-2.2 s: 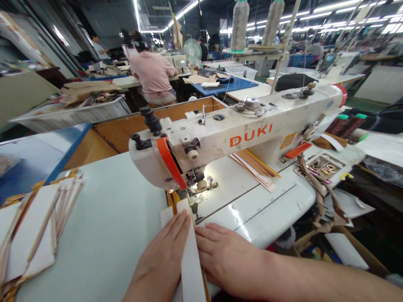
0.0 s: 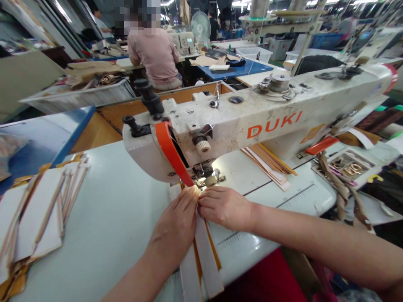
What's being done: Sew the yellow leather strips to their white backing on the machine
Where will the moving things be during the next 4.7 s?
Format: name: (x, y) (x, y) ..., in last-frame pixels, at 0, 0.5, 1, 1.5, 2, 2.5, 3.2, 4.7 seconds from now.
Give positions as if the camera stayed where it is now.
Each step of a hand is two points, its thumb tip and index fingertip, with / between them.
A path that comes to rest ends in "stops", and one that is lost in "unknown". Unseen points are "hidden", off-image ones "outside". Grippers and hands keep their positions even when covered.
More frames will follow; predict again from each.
white-backed panel with yellow zipper strip: (198, 250) (192, 226) (193, 232) (192, 230) (193, 229) (194, 230) (194, 229) (198, 246)
left hand: (192, 209)/(201, 193) (199, 252)/(207, 229) (201, 300)/(219, 278) (199, 301)/(220, 276) (199, 301)/(219, 275) outside/(220, 275) (201, 301)/(221, 275) (200, 210)/(201, 193)
right hand: (198, 214)/(205, 216) (214, 235)/(205, 227) (234, 276)/(225, 270) (236, 276)/(225, 271) (235, 276)/(225, 269) (236, 276)/(224, 268) (236, 275)/(223, 266) (227, 282)/(227, 276)

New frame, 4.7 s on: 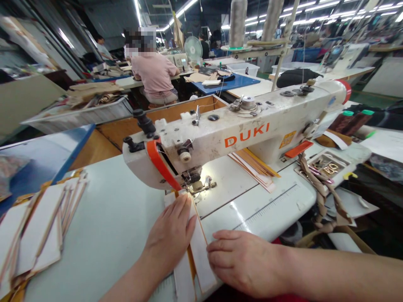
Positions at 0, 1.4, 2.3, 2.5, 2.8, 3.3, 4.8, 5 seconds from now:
white-backed panel with yellow zipper strip: (191, 250) (187, 238) (186, 236) (186, 235) (186, 231) (180, 209) (157, 254) (150, 265)
left hand: (193, 216)/(194, 200) (199, 294)/(212, 278) (195, 296)/(211, 279) (195, 295)/(210, 279) (194, 285)/(208, 269) (185, 236)/(195, 228) outside/(173, 285) outside
right hand: (218, 282)/(219, 278) (228, 273)/(216, 268) (221, 278)/(220, 277) (221, 279)/(221, 278) (216, 268)/(219, 267) (201, 225)/(206, 226) (196, 237)/(197, 237) (199, 244)/(200, 244)

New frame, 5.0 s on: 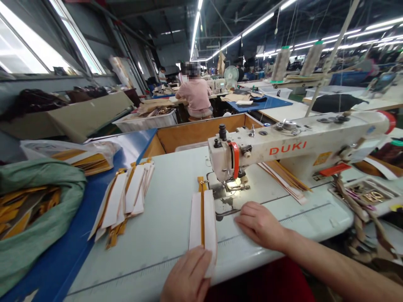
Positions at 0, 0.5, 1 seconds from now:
white-backed panel with yellow zipper strip: (203, 226) (160, 219) (156, 218)
left hand: (202, 268)/(208, 254) (140, 228)/(139, 227) (131, 231)/(127, 226)

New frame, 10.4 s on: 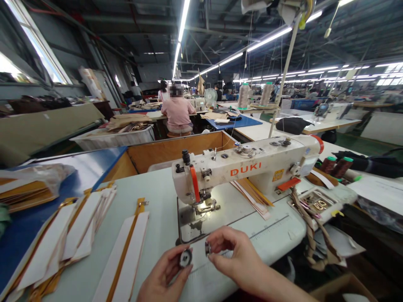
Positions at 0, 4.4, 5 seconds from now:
small metal bobbin: (208, 248) (219, 257) (217, 253)
left hand: (190, 263)/(188, 249) (210, 253)/(211, 264) unknown
right hand: (210, 260)/(207, 247) (213, 242)/(211, 242) (218, 238)/(217, 240)

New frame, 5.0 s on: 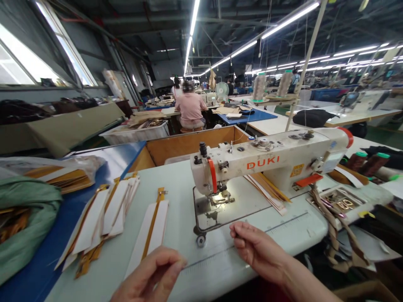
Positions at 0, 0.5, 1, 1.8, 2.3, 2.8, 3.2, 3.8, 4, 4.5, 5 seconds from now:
metal bobbin case: (201, 241) (201, 241) (201, 241) (201, 241) (201, 241) (200, 241) (201, 232) (211, 248) (211, 248) (218, 235) (226, 236)
small metal bobbin: (233, 240) (231, 237) (222, 249) (210, 259) (211, 248) (215, 256) (216, 253) (217, 249) (216, 248) hidden hidden
right hand: (234, 227)/(232, 229) (227, 249)/(222, 240) (223, 259)/(204, 254) (210, 266)/(197, 264) (211, 254)/(206, 251) (213, 265)/(209, 258) outside (213, 260)/(222, 240) (213, 255)/(217, 240) (219, 240)/(213, 234) (226, 240)/(218, 236)

